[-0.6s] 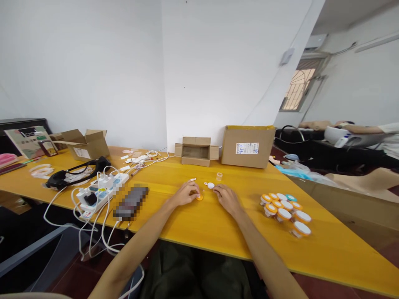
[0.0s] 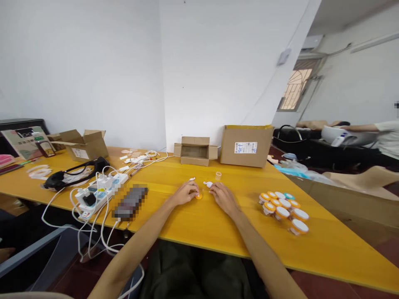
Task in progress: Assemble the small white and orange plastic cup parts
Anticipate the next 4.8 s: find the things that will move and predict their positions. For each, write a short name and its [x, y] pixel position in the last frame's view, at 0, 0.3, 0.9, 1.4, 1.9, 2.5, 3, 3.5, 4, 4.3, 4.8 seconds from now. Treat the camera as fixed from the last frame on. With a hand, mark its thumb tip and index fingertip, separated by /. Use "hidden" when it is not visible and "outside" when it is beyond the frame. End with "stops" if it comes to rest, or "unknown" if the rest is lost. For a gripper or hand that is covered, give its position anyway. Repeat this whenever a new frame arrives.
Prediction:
right hand: [211, 190]/[208, 193] [208, 191]/[205, 194] [200, 193]/[198, 196] [200, 194]/[197, 197] [202, 192]/[198, 195] [215, 190]/[212, 192] [206, 191]/[204, 193] [198, 193]/[197, 196] stops

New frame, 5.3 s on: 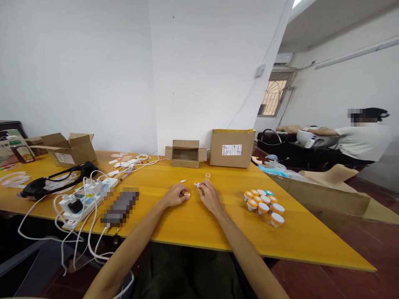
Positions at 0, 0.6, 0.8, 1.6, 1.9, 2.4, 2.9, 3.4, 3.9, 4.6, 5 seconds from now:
left hand: [188, 197]/[188, 194] [188, 196]/[188, 192] [185, 189]/[185, 189] [188, 195]/[187, 193] stops
right hand: [199, 189]/[195, 191] [195, 190]/[191, 192] [194, 191]/[190, 195] [189, 191]/[187, 194] [188, 191]/[185, 194] [189, 193]/[185, 195] [191, 194]/[185, 195] [190, 194]/[184, 195] [189, 191]/[186, 195] [188, 192]/[186, 195] [195, 186]/[191, 188]

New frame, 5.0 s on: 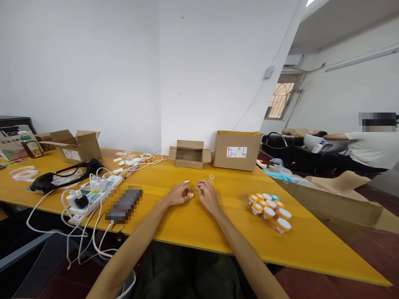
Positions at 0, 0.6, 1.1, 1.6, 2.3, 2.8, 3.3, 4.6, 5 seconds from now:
white round plastic cap: [204, 186] [204, 187] [203, 188] [203, 188] [196, 190] [192, 192] stops
right hand: [198, 187]/[194, 189] [205, 189]/[203, 189] [202, 189]/[199, 187] [204, 190]/[201, 191] [195, 188]/[196, 192] [191, 191]/[190, 195] stops

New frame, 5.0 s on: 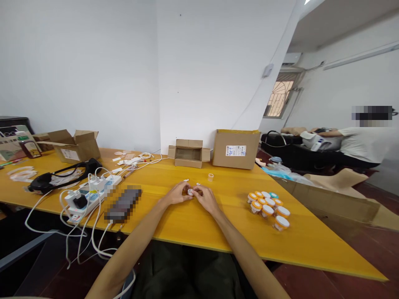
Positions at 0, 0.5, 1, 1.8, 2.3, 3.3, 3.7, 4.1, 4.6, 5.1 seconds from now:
left hand: [192, 198]/[192, 191] [181, 187]/[185, 182] [184, 188]/[187, 188] [185, 186]/[187, 187] [183, 182]/[185, 184] [192, 182]/[191, 184] [193, 183]/[193, 184] stops
right hand: [191, 191]/[190, 193] [202, 188]/[196, 184] [199, 189]/[194, 189] [199, 186]/[195, 189] [196, 185]/[195, 185] [193, 186]/[190, 185] stops

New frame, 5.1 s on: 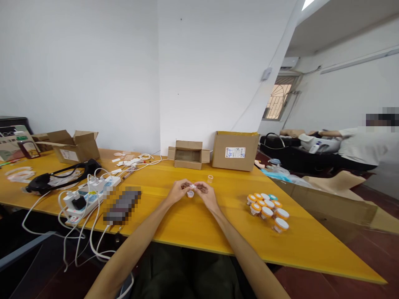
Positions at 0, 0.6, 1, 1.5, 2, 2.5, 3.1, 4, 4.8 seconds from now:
left hand: [194, 187]/[193, 187] [194, 187]/[192, 187] [195, 187]/[192, 188] [193, 185]/[189, 185] [190, 184]/[190, 183] [182, 189]/[184, 190] [187, 180]/[186, 181] [194, 186]/[194, 185] [195, 188]/[192, 186]
right hand: [192, 188]/[193, 186] [191, 187]/[192, 187] [191, 187]/[192, 187] [191, 187]/[191, 185] [195, 184]/[194, 186] [201, 182]/[199, 185] [201, 182]/[200, 187] [196, 185]/[194, 188] [192, 187]/[191, 185]

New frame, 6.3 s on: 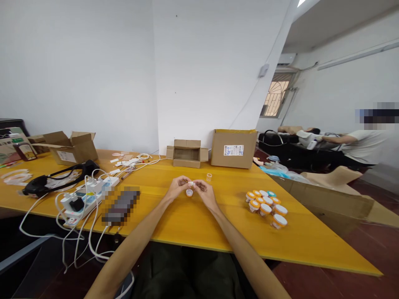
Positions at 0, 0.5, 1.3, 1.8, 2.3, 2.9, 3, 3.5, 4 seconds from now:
left hand: [193, 185]/[190, 183] [193, 185]/[191, 183] [194, 199]/[192, 191] stops
right hand: [191, 185]/[191, 184] [191, 185]/[190, 184] [190, 188]/[188, 186] [189, 190]/[187, 190] [189, 190]/[185, 190] [189, 189]/[186, 191] [189, 189]/[186, 192] [189, 189]/[187, 191] [205, 180]/[207, 176]

